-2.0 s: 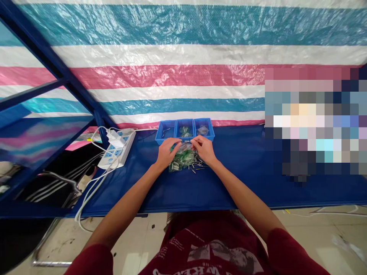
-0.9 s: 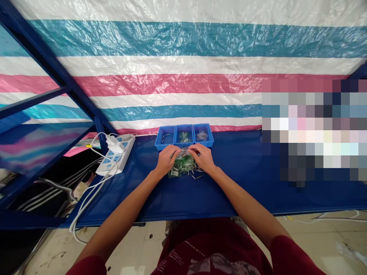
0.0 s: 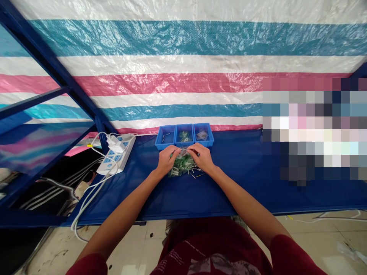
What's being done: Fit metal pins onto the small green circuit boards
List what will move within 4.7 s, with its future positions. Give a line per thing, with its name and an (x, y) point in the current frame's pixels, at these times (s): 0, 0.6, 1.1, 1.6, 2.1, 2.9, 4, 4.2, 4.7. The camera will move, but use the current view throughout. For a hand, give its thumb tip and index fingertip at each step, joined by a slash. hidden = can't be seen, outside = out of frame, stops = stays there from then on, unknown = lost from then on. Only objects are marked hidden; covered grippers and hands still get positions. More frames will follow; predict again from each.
left hand: (180, 150)/(181, 153) (180, 149)/(181, 148) (183, 152)/(186, 150) (179, 149)/(184, 148) (180, 149)/(182, 146) (166, 138)/(167, 145) (179, 151)/(179, 152) stops

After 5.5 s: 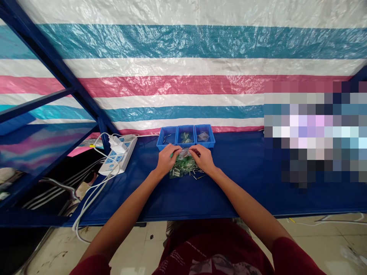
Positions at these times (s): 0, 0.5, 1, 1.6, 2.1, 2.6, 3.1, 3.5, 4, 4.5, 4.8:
left hand: (181, 150)/(183, 152) (183, 151)/(183, 152) (183, 151)/(183, 151) (182, 151)/(182, 158) (183, 150)/(184, 151) (181, 149)/(183, 149) (184, 150)/(185, 148) (183, 150)/(184, 147) (183, 149)/(183, 153) (183, 148)/(180, 159) (183, 150)/(182, 153)

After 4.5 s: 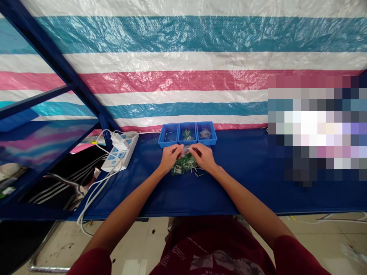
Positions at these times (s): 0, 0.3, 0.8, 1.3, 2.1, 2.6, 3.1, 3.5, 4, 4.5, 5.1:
left hand: (184, 145)/(181, 156) (185, 147)/(183, 150) (177, 140)/(176, 148) (173, 138)/(172, 144) (179, 143)/(179, 139) (188, 156)/(188, 151) (186, 152)/(187, 153) (186, 154)/(186, 155) (183, 150)/(183, 151) (183, 146)/(182, 145) (182, 147)/(179, 155)
right hand: (190, 150)/(188, 151) (192, 148)/(191, 153) (195, 146)/(190, 149) (194, 146)/(189, 151) (192, 147)/(190, 151) (195, 145)/(192, 148) (195, 145)/(192, 149) (194, 145)/(191, 149) (195, 145)/(192, 148) (190, 148)/(189, 153) (191, 151)/(184, 147)

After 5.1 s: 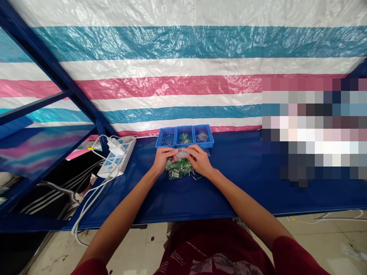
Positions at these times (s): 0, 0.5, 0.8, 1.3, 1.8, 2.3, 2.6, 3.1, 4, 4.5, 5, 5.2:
small clear plastic bag: (181, 154) (185, 153) (184, 152) (184, 152) (183, 154) (183, 154) (184, 153) (184, 154) (187, 154) (190, 153) (200, 142) hidden
left hand: (179, 150)/(176, 158) (183, 152)/(182, 151) (182, 152)/(181, 154) (181, 151)/(180, 151) (181, 151)/(181, 153) (182, 153)/(182, 155) (183, 153)/(183, 153) (182, 152)/(181, 154) (184, 154)/(184, 153) (175, 146)/(177, 148) (180, 150)/(180, 150) (186, 158)/(186, 153)
right hand: (188, 154)/(181, 150) (188, 151)/(186, 153) (187, 152)/(185, 152) (187, 151)/(186, 153) (185, 154)/(184, 155) (185, 154)/(183, 155) (187, 152)/(184, 154) (186, 153)/(184, 153) (187, 151)/(186, 154) (189, 148)/(191, 152) (198, 145)/(197, 146) (194, 152)/(191, 150)

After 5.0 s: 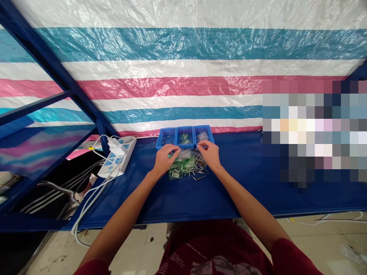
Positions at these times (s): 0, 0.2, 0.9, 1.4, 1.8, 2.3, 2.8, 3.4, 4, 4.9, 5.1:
left hand: (180, 151)/(181, 151) (186, 159)/(186, 154) (187, 163)/(187, 158) (184, 158)/(186, 158) (181, 154)/(183, 154) (182, 151)/(181, 151) (182, 152)/(182, 153) (184, 153)/(183, 155) (183, 155)/(180, 155) (182, 152)/(182, 144) (181, 151)/(182, 143)
right hand: (198, 146)/(197, 146) (194, 152)/(192, 151) (192, 152)/(190, 153) (192, 152)/(189, 153) (192, 151)/(189, 153) (188, 152)/(187, 148) (185, 154)/(186, 157) (185, 155)/(185, 157) (186, 154)/(186, 158) (189, 154)/(183, 149) (188, 153)/(183, 153)

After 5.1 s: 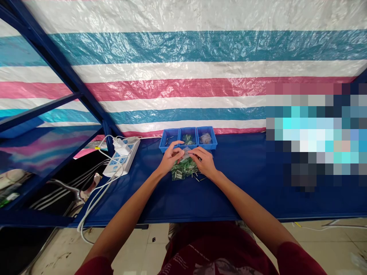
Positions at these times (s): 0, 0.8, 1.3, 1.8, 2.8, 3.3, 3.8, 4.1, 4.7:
left hand: (185, 152)/(185, 144) (183, 151)/(182, 147) (187, 154)/(185, 155) (180, 147)/(181, 152) (187, 158)/(188, 156) (187, 155)/(187, 154) (186, 155)/(184, 158) (185, 155)/(183, 159) (187, 155)/(186, 148)
right hand: (191, 154)/(186, 153) (192, 154)/(187, 146) (191, 152)/(191, 156) (190, 157)/(192, 158) (193, 158)/(190, 155) (193, 151)/(192, 153) (189, 155)/(189, 158) (188, 156)/(188, 157) (192, 154)/(186, 149)

